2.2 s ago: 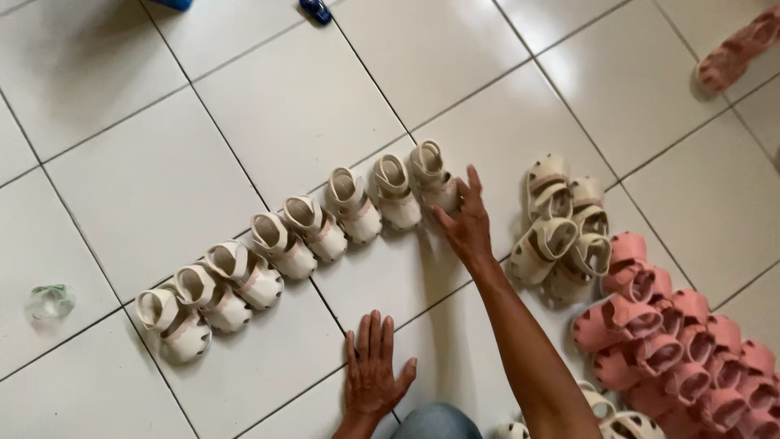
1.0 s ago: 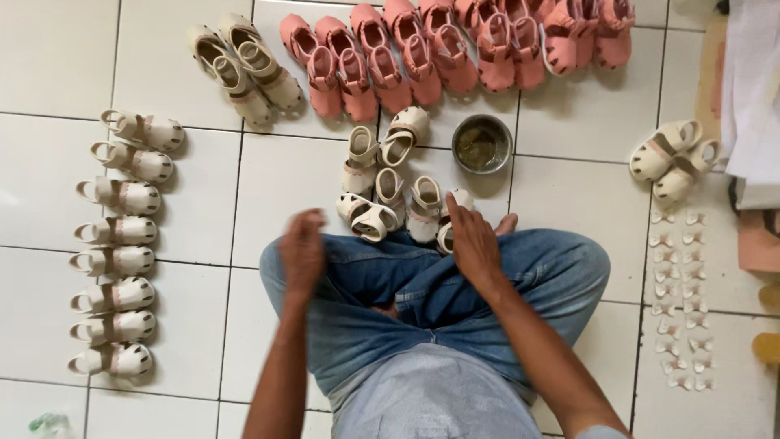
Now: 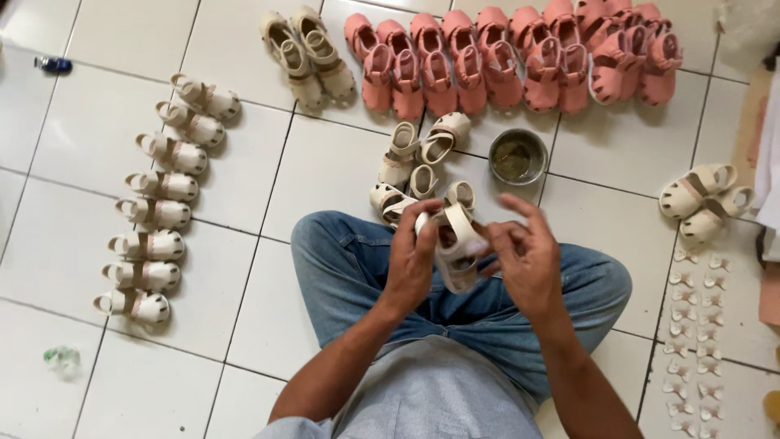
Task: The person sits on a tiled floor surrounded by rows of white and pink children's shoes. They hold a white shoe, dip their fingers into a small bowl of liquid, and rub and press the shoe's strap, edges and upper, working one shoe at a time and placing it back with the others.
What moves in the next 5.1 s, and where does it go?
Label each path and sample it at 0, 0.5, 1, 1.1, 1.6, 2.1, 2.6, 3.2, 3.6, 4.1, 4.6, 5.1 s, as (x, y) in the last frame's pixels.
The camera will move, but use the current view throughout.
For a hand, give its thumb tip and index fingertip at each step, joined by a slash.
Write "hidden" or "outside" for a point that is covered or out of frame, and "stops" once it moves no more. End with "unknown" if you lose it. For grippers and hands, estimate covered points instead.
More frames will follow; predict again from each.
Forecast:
white sandal with pink trim: (453, 248) (455, 249) (474, 249) (476, 248) (475, 250) (458, 254) (433, 253) (433, 240) (445, 237) (456, 238) stops
left hand: (433, 223)/(443, 202) (451, 220)/(449, 207) (475, 243)/(460, 202) (478, 240)/(465, 203) (472, 234)/(469, 205) (428, 234)/(451, 206) (396, 224)/(432, 219) (401, 218)/(428, 192) (410, 209)/(435, 189) (420, 211)/(443, 191) (431, 209)/(440, 192) (438, 206)/(443, 194)
right hand: (492, 231)/(502, 201) (479, 251)/(506, 206) (511, 276)/(543, 219) (511, 276)/(543, 219) (497, 255)/(527, 205) (474, 260)/(515, 211) (505, 194)/(521, 173) (521, 187)/(533, 191) (533, 243)/(501, 212) (552, 265)/(475, 225) (516, 288)/(476, 227) (484, 286)/(480, 218)

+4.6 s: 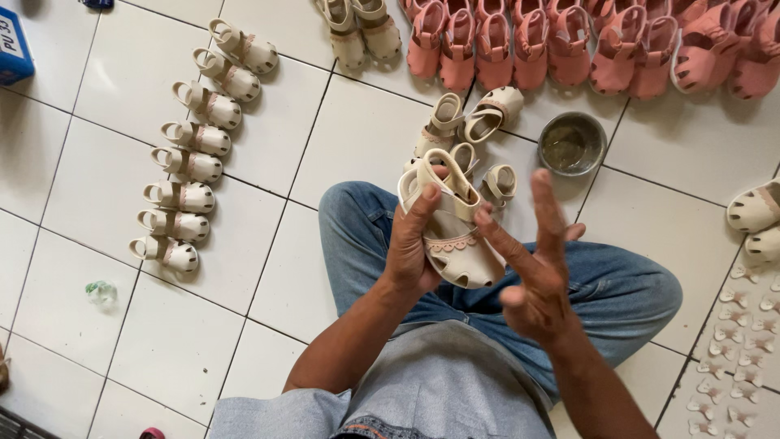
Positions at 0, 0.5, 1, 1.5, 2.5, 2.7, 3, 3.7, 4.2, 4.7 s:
white sandal with pink trim: (451, 223) (452, 229) (456, 222) (451, 227) (431, 223) (421, 210) (340, 225) (211, 296) (235, 264) (256, 32)
left hand: (431, 191)/(447, 172) (440, 189)/(451, 175) (432, 187)/(445, 175) (445, 189)/(447, 170) (439, 190)/(451, 170) (454, 184)/(453, 160) (395, 202)/(386, 189) (291, 268)/(240, 286) (312, 264)/(272, 263) (342, 71)/(295, 47)
right hand: (510, 299)/(479, 219) (480, 285)/(487, 209) (546, 263)/(482, 215) (480, 278)/(482, 215) (513, 251)/(538, 178) (487, 241)/(507, 179) (435, 213)/(449, 160) (475, 187)/(483, 146) (472, 208)/(484, 169) (550, 220)/(572, 197)

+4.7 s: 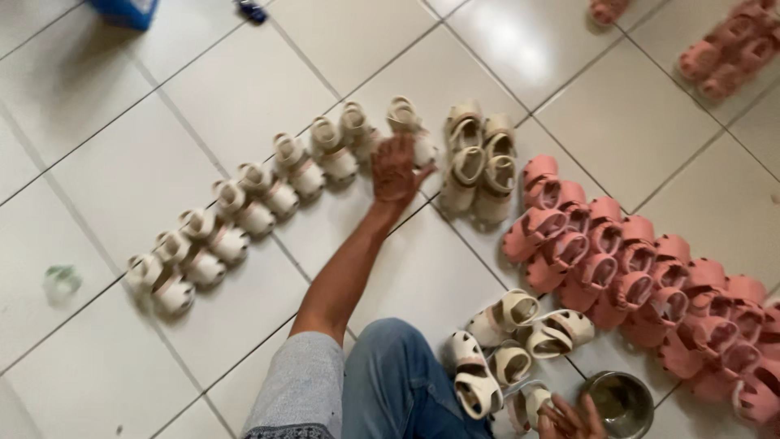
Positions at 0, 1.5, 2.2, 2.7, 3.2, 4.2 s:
white sandal with pink trim: (411, 134) (417, 117) stops
white sandal with pink trim: (495, 187) (483, 411) outside outside outside outside
left hand: (438, 169)/(412, 130) (478, 348)/(476, 322) (495, 350)/(518, 361) (535, 392)/(523, 363) (551, 348)/(548, 337) outside/(585, 389)
right hand: (552, 398)/(578, 383) (468, 405)/(524, 376) (499, 432)/(579, 404) (524, 438)/(550, 435) outside outside

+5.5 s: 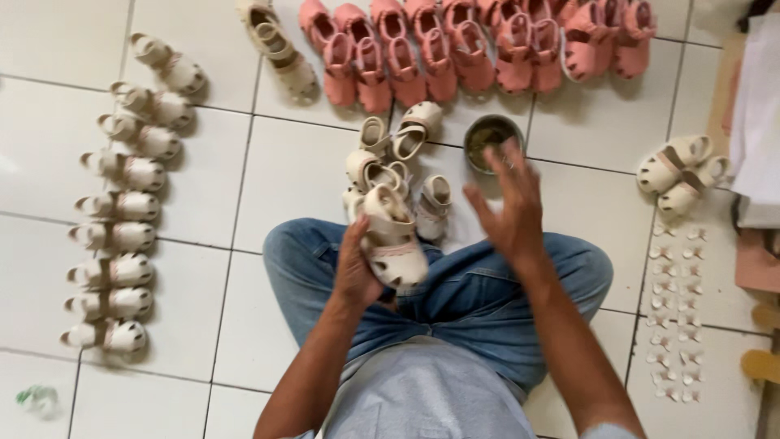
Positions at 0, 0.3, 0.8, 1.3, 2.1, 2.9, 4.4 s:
white sandal with pink trim: (394, 238) (373, 251) (355, 235) (355, 244) (366, 247) (364, 248) (333, 218)
left hand: (363, 215)/(386, 202) (340, 239)/(360, 218) (317, 222)/(356, 202) (321, 219)/(357, 190) (343, 215)/(364, 185) (357, 214)/(368, 187) (354, 199)/(354, 173)
right hand: (468, 189)/(490, 152) (465, 178)/(482, 150) (475, 180)/(490, 181) (480, 284)/(405, 231) (465, 291)/(405, 223) (492, 246)/(417, 214) (396, 252)/(409, 176)

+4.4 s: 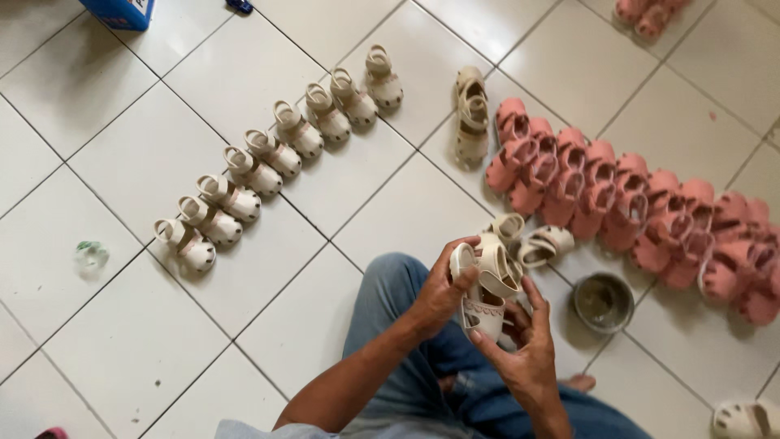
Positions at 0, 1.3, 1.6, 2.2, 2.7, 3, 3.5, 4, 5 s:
white sandal with pink trim: (486, 287) (426, 83) stops
white sandal with pink trim: (472, 130) (486, 157) (482, 153) (453, 287) (538, 319) (539, 293) (576, 305) stops
white sandal with pink trim: (469, 88) (480, 112) (479, 110) (415, 233) (433, 264) (467, 292) (514, 338) (497, 352) (528, 342)
left hand: (471, 268)/(475, 245) (397, 268)/(370, 233) (394, 261)/(368, 227) (382, 220)/(403, 209) (388, 219)/(428, 228) (416, 238)/(463, 251) (446, 289)/(496, 271) (487, 322)/(497, 312) (518, 311)/(508, 294)
right hand: (475, 334)/(524, 278) (481, 156)/(522, 119) (470, 164)/(492, 123) (438, 284)/(466, 234) (540, 301)/(596, 290) (532, 299)/(581, 280) (516, 348)/(543, 292) (546, 359)/(598, 322) (528, 358)/(547, 357)

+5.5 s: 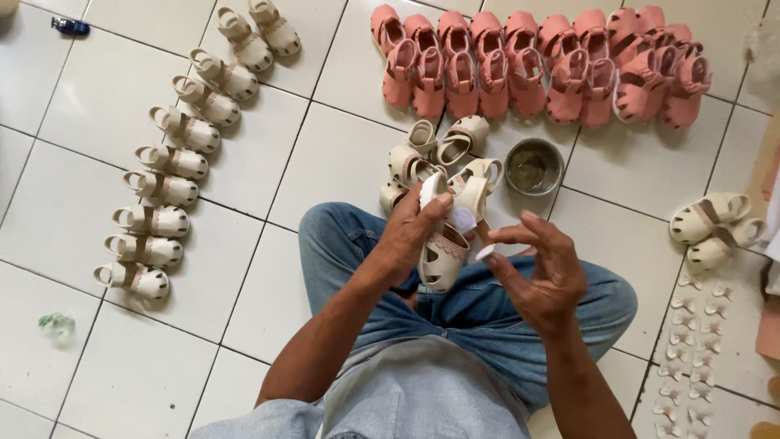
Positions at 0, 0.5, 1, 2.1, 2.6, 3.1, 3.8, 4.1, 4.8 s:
white sandal with pink trim: (447, 234) (457, 233) (459, 238) (376, 252) (385, 236) (401, 234) (410, 229) (410, 229) (412, 238)
left hand: (444, 197)/(455, 186) (460, 219)/(456, 200) (464, 237)/(459, 202) (349, 224)/(376, 214) (337, 213)/(388, 191) (358, 203)/(407, 182) (376, 204)/(407, 181) (380, 202)/(406, 191) (384, 204)/(419, 200)
right hand: (488, 258)/(526, 216) (487, 247)/(520, 201) (479, 245)/(512, 200) (500, 198)/(520, 183) (524, 205)/(519, 195) (509, 277)/(433, 228) (471, 293)/(442, 225) (441, 290)/(438, 223) (459, 275)/(456, 210)

